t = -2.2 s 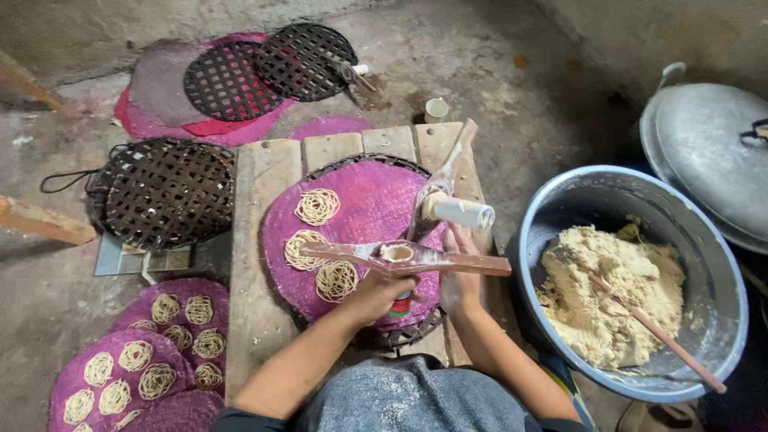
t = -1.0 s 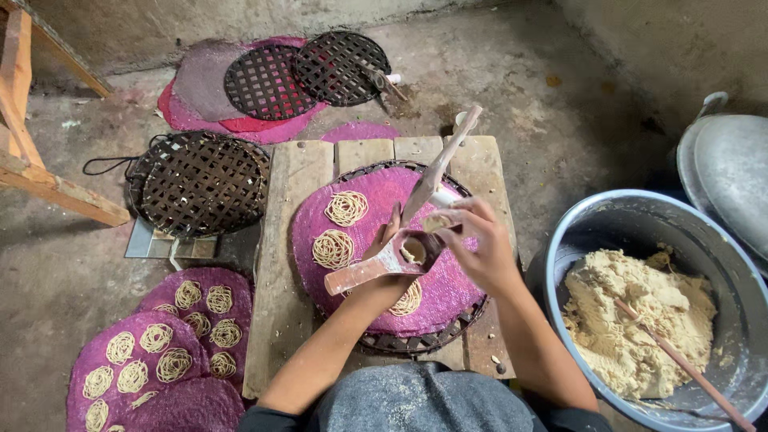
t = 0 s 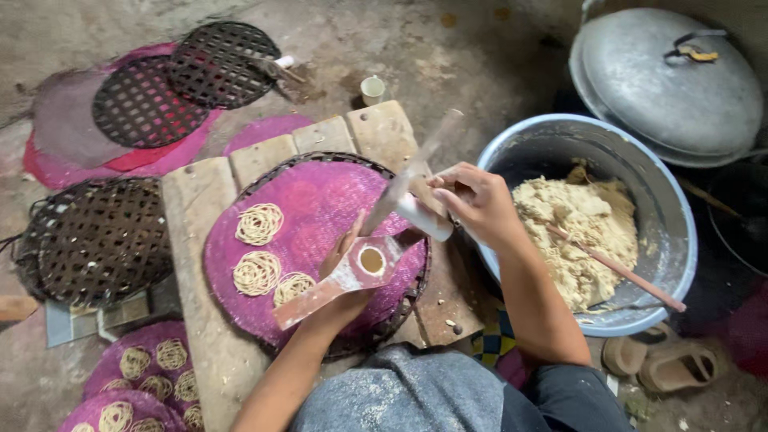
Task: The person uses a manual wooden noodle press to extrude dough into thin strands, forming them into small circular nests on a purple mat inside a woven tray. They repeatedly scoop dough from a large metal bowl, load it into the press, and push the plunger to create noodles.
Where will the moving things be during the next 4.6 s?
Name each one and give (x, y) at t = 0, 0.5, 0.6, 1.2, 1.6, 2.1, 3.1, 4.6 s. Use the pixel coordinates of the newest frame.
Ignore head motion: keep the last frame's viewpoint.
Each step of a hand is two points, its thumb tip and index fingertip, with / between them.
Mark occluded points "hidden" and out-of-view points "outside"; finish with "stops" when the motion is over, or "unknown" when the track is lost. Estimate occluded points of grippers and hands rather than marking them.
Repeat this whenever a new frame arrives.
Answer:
wooden noodle press barrel with handles: (368, 263) (358, 273) (347, 275) (345, 282) (351, 277) (347, 283) (343, 287) (284, 281)
wooden press plunger with white piston: (406, 198) (399, 216) (387, 217) (385, 222) (389, 221) (386, 224) (381, 222) (310, 207)
small lump of dough: hidden hidden hidden hidden hidden hidden (484, 220) (487, 241)
left hand: (389, 259)/(362, 212) (371, 285)/(357, 243) (359, 291)/(345, 251) (361, 299)/(345, 262) (364, 297)/(349, 261) (366, 301)/(350, 265) (360, 300)/(341, 267) (319, 285)/(305, 266)
right hand: (437, 194)/(431, 182) (550, 215)/(552, 210) (553, 234)/(553, 221) (512, 269)/(515, 262) (512, 282)/(530, 278) (502, 243)/(491, 236) (475, 223)/(475, 223) (477, 245)/(470, 239)

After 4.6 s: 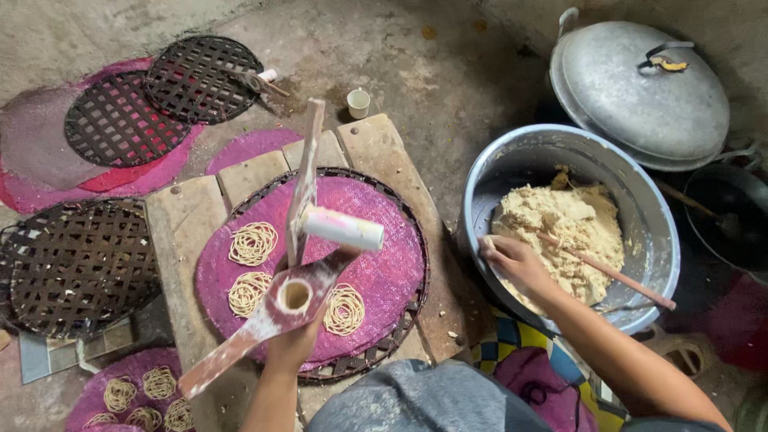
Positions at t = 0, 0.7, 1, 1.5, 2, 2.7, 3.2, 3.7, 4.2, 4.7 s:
wooden noodle press barrel with handles: (293, 296) (294, 295) (294, 282) (320, 296) (297, 327) (331, 181) (326, 198) (267, 310) (219, 300) (228, 293)
wooden press plunger with white piston: (314, 221) (309, 213) (301, 209) (374, 251) (306, 322) (396, 191) (381, 181) (290, 265) (228, 266) (232, 258)
round purple mat: (312, 266) (312, 266) (312, 266) (312, 266) (312, 266) (316, 244) stops
dark woven bamboo tray: (319, 274) (319, 274) (319, 274) (319, 274) (319, 274) (318, 251) (313, 263) (302, 262) stops
small lump of dough: (487, 245) (290, 292) (281, 290) (321, 297) hidden hidden hidden hidden hidden hidden
left hand: (328, 299)/(313, 280) (328, 287)/(278, 245) (319, 281)/(296, 260) (348, 322)/(343, 287) (337, 327)/(332, 305) (280, 342)/(240, 344) (208, 214)/(185, 195) (136, 309)/(148, 277) (74, 288)/(89, 270) (63, 278)/(85, 261)
right hand: (479, 250)/(470, 244) (307, 293)/(303, 274) (312, 317)/(290, 294) (390, 250)/(333, 221) (330, 342)/(290, 293) (393, 266)/(345, 222) (396, 249)/(353, 227) (334, 251)/(347, 275) (269, 261)/(300, 285) (288, 250)/(315, 274)

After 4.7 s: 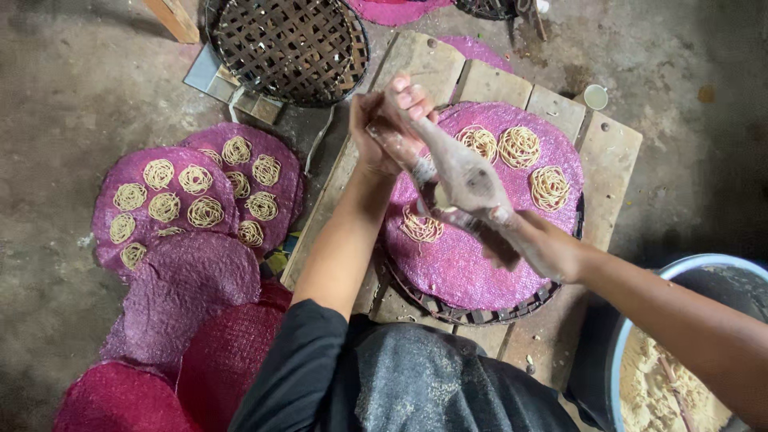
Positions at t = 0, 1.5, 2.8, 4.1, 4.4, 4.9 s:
wooden noodle press barrel with handles: (442, 202) (488, 274) (487, 255) (507, 213) (493, 201) (511, 197)
wooden press plunger with white piston: (473, 180) (528, 263) (518, 255) (532, 204) (518, 194) (543, 192)
left hand: (367, 85)/(396, 87) (422, 165)/(452, 183) (451, 182)/(473, 203) (439, 110)/(461, 137) (427, 93)/(451, 126) (468, 112)/(491, 140)
right hand: (507, 210)/(490, 242) (558, 285)/(542, 291) (548, 281)/(529, 267) (553, 224)/(553, 252) (543, 218)/(529, 233) (566, 220)/(549, 219)

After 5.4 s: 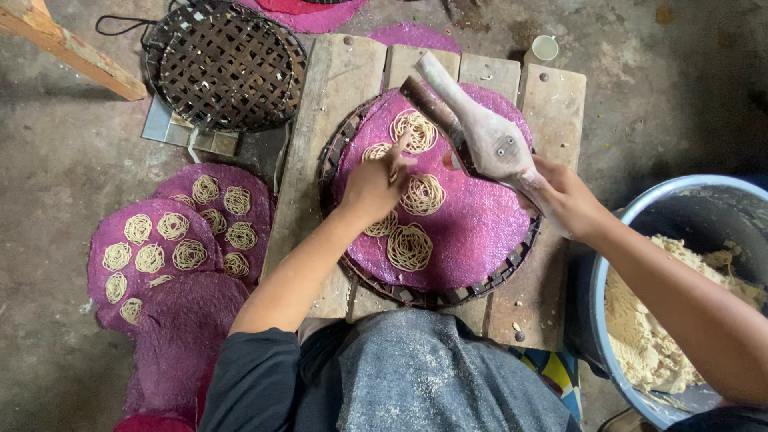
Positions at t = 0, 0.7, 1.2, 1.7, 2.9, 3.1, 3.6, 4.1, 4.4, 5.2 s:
wooden noodle press barrel with handles: (468, 156) (481, 182) (485, 180) (501, 166) (671, 210) (678, 207) (445, 264) (396, 357) (512, 360) (648, 273)
wooden press plunger with white piston: (498, 146) (505, 172) (506, 167) (528, 159) (700, 227) (706, 221) (472, 278) (437, 392) outside (740, 282)
reddish wooden dough spoon: (700, 354) (700, 354) (700, 354) (700, 354) (700, 354) (700, 354) (700, 354) (700, 354) (700, 354) (713, 380)
left hand: (416, 147)/(419, 129) (405, 84)/(437, 111) (410, 83)/(439, 105) (468, 102)/(493, 137) (335, 213)/(319, 204) (341, 137)/(335, 127) (450, 262)/(463, 230) (422, 338)/(412, 324) (548, 352)/(526, 338) (665, 305)/(674, 279)
right hand: (522, 171)/(509, 174) (532, 196)/(520, 198) (540, 190)/(531, 198) (559, 183)/(552, 177) (690, 269)/(632, 238) (692, 267)/(654, 231) (501, 319)/(512, 267) (487, 417)/(485, 350) outside (735, 400)/(742, 390)

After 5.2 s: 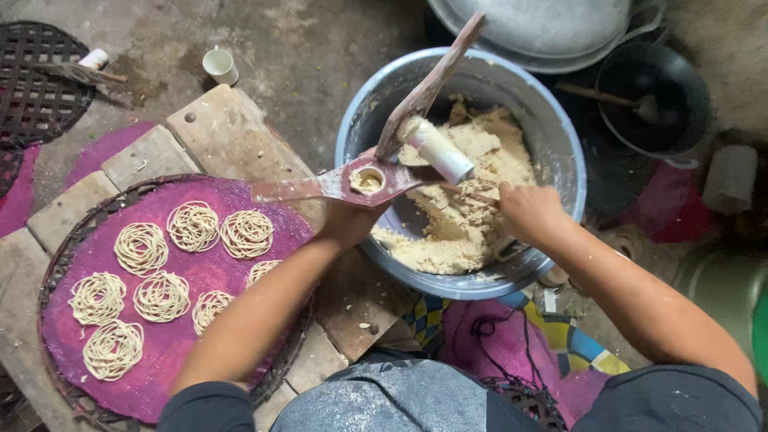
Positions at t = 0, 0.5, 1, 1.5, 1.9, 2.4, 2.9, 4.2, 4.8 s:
wooden noodle press barrel with handles: (367, 181) (369, 192) (367, 194) (365, 190) (380, 203) (382, 197) (369, 199) (320, 224) outside
wooden press plunger with white piston: (418, 130) (415, 142) (413, 144) (409, 145) (447, 163) (450, 155) (434, 151) (359, 148) outside
reddish wooden dough spoon: (494, 194) (489, 239) (491, 238) (495, 236) (495, 197) (501, 203) (507, 217) hidden hidden
scoop of dough: hidden hidden hidden (436, 215) (397, 206) (394, 204) (388, 198) hidden hidden
left hand: (398, 192)/(387, 167) (396, 198)/(386, 165) (392, 197)/(382, 166) (388, 197)/(378, 176) (403, 218)/(410, 172) (397, 215)/(400, 174) (392, 194)/(390, 156) (340, 249)/(354, 222) (120, 391)/(92, 355)
right hand: (508, 200)/(507, 187) (463, 245)/(433, 231) (453, 276)/(456, 273) (505, 244)/(482, 243) (432, 211)/(433, 205) (416, 219)/(421, 208) (433, 214)/(437, 205) (380, 206)/(421, 71) outside

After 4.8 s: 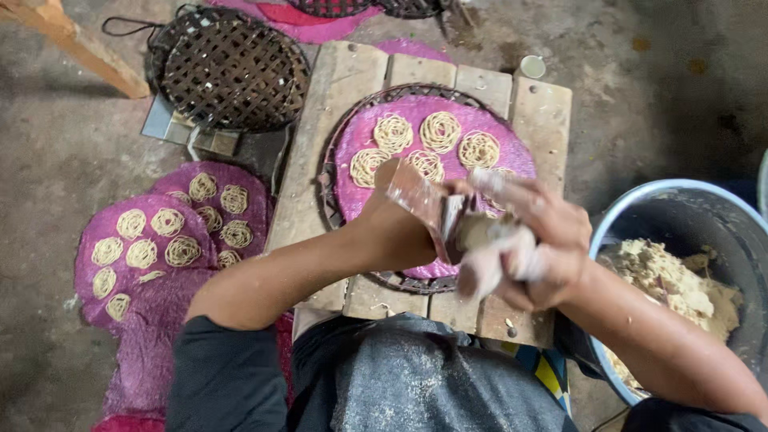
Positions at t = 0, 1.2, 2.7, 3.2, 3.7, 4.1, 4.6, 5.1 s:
wooden noodle press barrel with handles: (450, 222) (385, 198) (460, 183) (512, 204) (533, 209) (533, 209) (532, 211) (529, 214)
wooden press plunger with white piston: (494, 250) (415, 178) (506, 182) (559, 223) (577, 232) (577, 232) (574, 234) (571, 237)
left hand: (461, 238)/(467, 204) (284, 117)/(315, 130) (376, 213)/(385, 195) (380, 220)/(388, 209) (390, 193)/(404, 183) (387, 202)/(394, 198) (386, 210)/(395, 204) (381, 214)/(390, 208)
right hand: (478, 268)/(503, 241) (448, 195)/(465, 234) (526, 215)/(503, 214) (563, 267)/(500, 239) (579, 275)/(513, 243) (576, 271)/(515, 243) (573, 277)/(510, 243) (569, 279)/(509, 244)

